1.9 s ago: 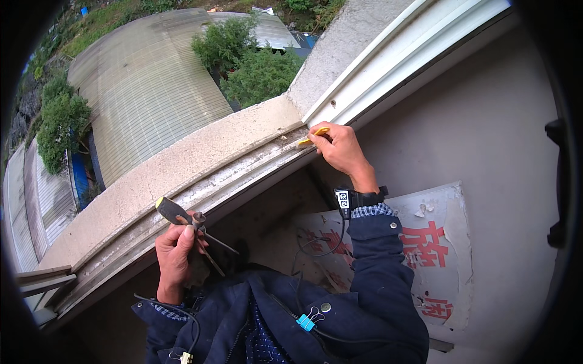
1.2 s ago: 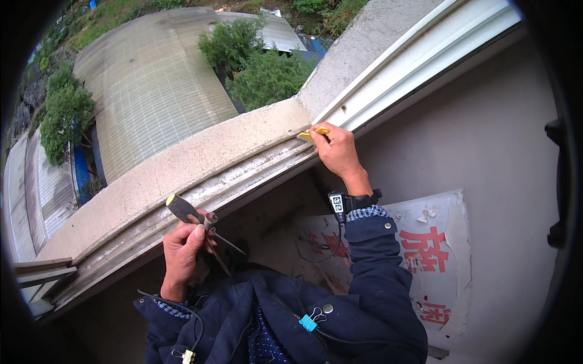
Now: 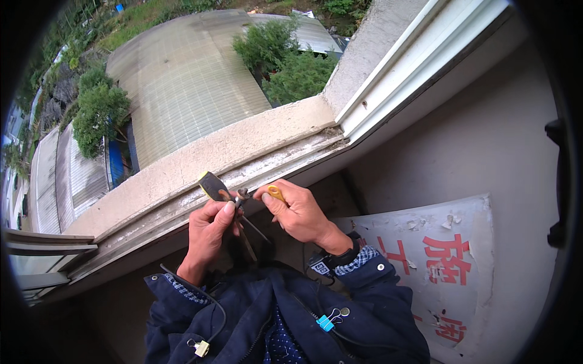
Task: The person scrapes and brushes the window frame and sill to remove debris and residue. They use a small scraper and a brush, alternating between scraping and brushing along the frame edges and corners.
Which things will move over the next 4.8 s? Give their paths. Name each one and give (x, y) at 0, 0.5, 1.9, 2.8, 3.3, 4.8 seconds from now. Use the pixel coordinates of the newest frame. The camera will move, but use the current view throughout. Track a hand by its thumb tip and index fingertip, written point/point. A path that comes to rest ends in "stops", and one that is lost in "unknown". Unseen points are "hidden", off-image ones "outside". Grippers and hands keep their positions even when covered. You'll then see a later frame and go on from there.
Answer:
small yellow-handled brush: (272, 193) (267, 215) (280, 213) (280, 208) (298, 207) (297, 188)
black and yellow screwdriver: (220, 192) (235, 198) (264, 198) (265, 187) (277, 191) (281, 168)
flat rusty metal scraper: (244, 233) (263, 244) (248, 230) (227, 205) (244, 227) (212, 207)
thin metal pick with bent flat end: (228, 197) (246, 206) (229, 200) (248, 194) (264, 201) (267, 179)
left hand: (230, 206)/(239, 211) (247, 214)/(257, 221) (230, 205)/(242, 211) (224, 204)/(221, 194) (231, 239)/(227, 228) (193, 214)/(192, 215)
right hand: (264, 198)/(260, 197) (252, 231)/(242, 210) (247, 230)/(253, 224) (249, 219)/(251, 216) (271, 225)/(274, 219) (268, 197)/(272, 193)

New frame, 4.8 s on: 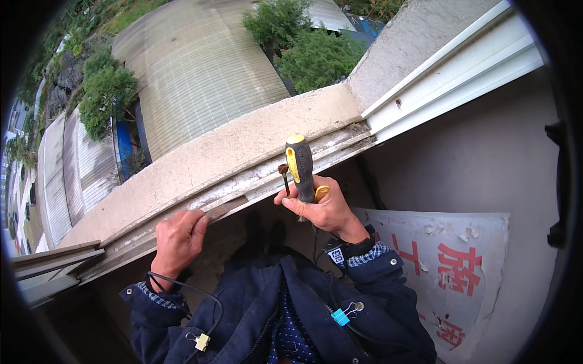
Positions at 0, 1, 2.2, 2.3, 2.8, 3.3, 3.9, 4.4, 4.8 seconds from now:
small yellow-handled brush: (319, 194) (386, 204) (398, 217) (397, 217) (391, 221) (394, 225) (392, 225) stops
black and yellow screwdriver: (302, 170) (390, 179) (405, 192) (403, 193) (396, 196) (398, 200) (396, 200) (395, 199) (391, 196)
flat rusty metal scraper: (224, 209) (298, 173) (347, 145) (348, 144) (347, 143) (347, 142) (345, 142) (343, 145) (341, 150)
thin metal pick with bent flat end: (286, 182) (372, 181) (389, 191) (388, 191) (380, 196) (383, 199) (381, 198) (380, 198) (375, 196)
left hand: (203, 219)/(201, 219) (287, 180)/(270, 184) (345, 148)/(328, 151) (347, 146)/(329, 149) (344, 145)/(328, 147) (345, 144)/(330, 147) (342, 145)/(328, 147) (339, 147)/(326, 149) (339, 154)/(328, 154)
right hand: (286, 202)/(290, 198) (361, 192)/(365, 199) (377, 202)/(377, 205) (376, 204)/(376, 206) (369, 209)/(370, 211) (373, 213)/(372, 214) (370, 214)/(370, 213) (370, 213)/(369, 212) (366, 211)/(366, 210)

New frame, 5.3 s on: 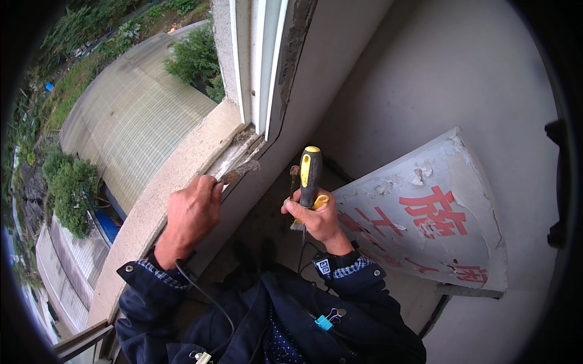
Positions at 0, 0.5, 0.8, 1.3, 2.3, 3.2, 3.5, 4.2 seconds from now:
small yellow-handled brush: (318, 204) (315, 203) (313, 202) (317, 204) (300, 195) (323, 175) (316, 170) hidden
black and yellow screwdriver: (310, 178) (305, 178) (303, 177) (308, 178) (287, 171) (331, 161) (324, 155) (277, 175)
flat rusty metal scraper: (232, 176) (223, 176) (223, 177) (219, 181) (231, 174) (248, 155) stops
thin metal pick with bent flat end: (292, 185) (287, 185) (286, 184) (292, 184) (272, 179) (306, 152) (297, 146) hidden
left hand: (221, 187)/(213, 186) (214, 186)/(205, 189) (216, 189)/(204, 194) (208, 188)/(197, 198) (226, 184)/(214, 189) (244, 160)/(231, 167) (244, 160)/(232, 168) (243, 163)/(236, 169)
right hand: (288, 204)/(292, 203) (284, 205)/(289, 204) (282, 205)/(287, 204) (287, 204)/(292, 204) (270, 200)/(277, 200) (294, 155)/(295, 159) (288, 150)/(287, 153) (260, 154)/(263, 147)

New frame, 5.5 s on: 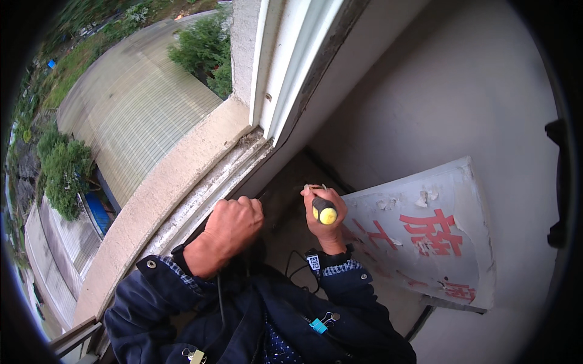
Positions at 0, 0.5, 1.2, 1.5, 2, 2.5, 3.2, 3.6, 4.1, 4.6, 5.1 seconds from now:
small yellow-handled brush: hidden hidden hidden hidden hidden hidden hidden hidden (283, 181) (281, 183) (274, 191)
black and yellow screwdriver: (323, 209) (316, 203) (307, 199) (310, 191) (320, 183) (286, 170) (277, 170) (302, 178) (263, 187) (261, 191) (252, 201)
flat rusty metal scraper: (262, 198) (226, 190) (230, 181) (247, 167) (261, 158) hidden hidden (263, 156) (264, 156) (261, 157) (255, 159)
thin metal pick with bent flat end: (313, 187) (297, 184) (289, 178) (289, 170) (299, 159) hidden hidden hidden hidden hidden hidden
left hand: (250, 214)/(244, 212) (218, 203)/(208, 205) (222, 190)/(209, 196) (236, 176)/(227, 183) (253, 169)/(246, 179) (263, 172)/(259, 177) (262, 164)/(256, 174) (256, 164)/(254, 175) (259, 163)/(256, 172) (256, 162)/(253, 173) (245, 166)/(242, 179)
right hand: (305, 191)/(311, 190) (291, 187)/(296, 189) (280, 181)/(285, 183) (281, 172)/(284, 173) (293, 161)/(292, 164) (279, 147)/(281, 143) (272, 148)/(274, 142) (288, 150)/(291, 147) (278, 156)/(276, 146) (275, 161)/(273, 152) (268, 168)/(269, 157)

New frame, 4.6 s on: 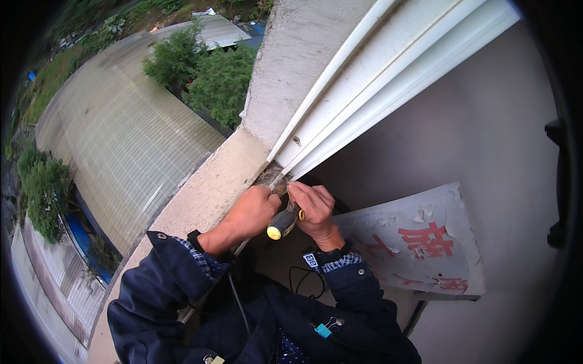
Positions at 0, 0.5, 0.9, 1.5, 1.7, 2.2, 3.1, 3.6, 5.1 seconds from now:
black and yellow screwdriver: (282, 224) (277, 235) (336, 231) (324, 223) (330, 227) (337, 230) (333, 231) (334, 233) (349, 230)
flat rusty metal scraper: (279, 191) (274, 193) (282, 234) (236, 205) (248, 193) (260, 177) (258, 176) (258, 179) (261, 181)
thin metal pick with bent flat end: hidden hidden (323, 204) (308, 198) (315, 200) (322, 201) (318, 204) (320, 205) (334, 202)
left hand: (276, 197)/(270, 205) (267, 202)/(261, 213) (268, 246)/(256, 245) (223, 214)/(217, 228) (239, 196)/(229, 212) (254, 181)/(244, 194) (252, 181)/(244, 194) (248, 188)/(239, 201) (256, 184)/(246, 196)
right hand: (292, 194)/(292, 187) (288, 202)/(290, 193) (318, 208)/(325, 209) (302, 200)/(307, 200) (307, 202)/(315, 200) (315, 202)/(323, 201) (311, 205)/(321, 204) (312, 206)/(321, 205) (327, 203)/(335, 203)

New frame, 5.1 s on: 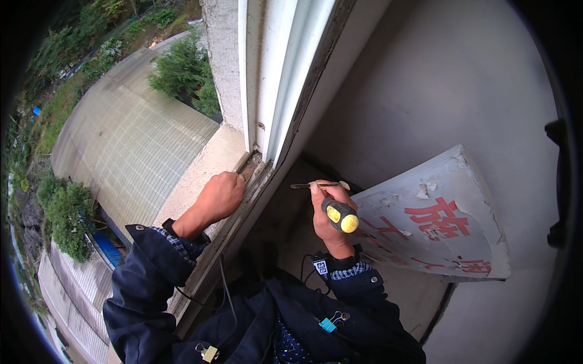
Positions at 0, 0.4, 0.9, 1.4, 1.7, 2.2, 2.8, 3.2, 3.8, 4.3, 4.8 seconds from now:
black and yellow screwdriver: (339, 214) (333, 212) (332, 213) (339, 216) (351, 215) (341, 215) (334, 206) (337, 204) (330, 208) (324, 210) (327, 214)
flat rusty metal scraper: (248, 173) (248, 171) (246, 174) (251, 191) (254, 187) (253, 165) (260, 168) (253, 173) (249, 177) (256, 169) (245, 165)
thin metal pick with bent flat end: (320, 185) (312, 183) (313, 184) (318, 183) (331, 183) (321, 184) (313, 175) (315, 174) (312, 179) (305, 181) (308, 185)
left hand: (241, 176)/(236, 189) (240, 175)/(237, 188) (237, 178)/(235, 192) (241, 202)/(232, 210) (247, 205)/(236, 210) (244, 178)/(235, 182) (252, 189)/(249, 192) (243, 189)/(237, 196) (235, 187)/(232, 190) (241, 186)/(237, 188) (230, 181)/(226, 185)
right hand: (313, 187)/(320, 186) (306, 185)/(313, 184) (306, 186)/(313, 184) (310, 186)/(316, 185) (323, 184)/(327, 185) (315, 186)/(318, 185) (307, 177)/(310, 176) (308, 176)/(312, 175) (304, 181)/(310, 180) (298, 183)/(305, 182) (301, 187)/(307, 187)

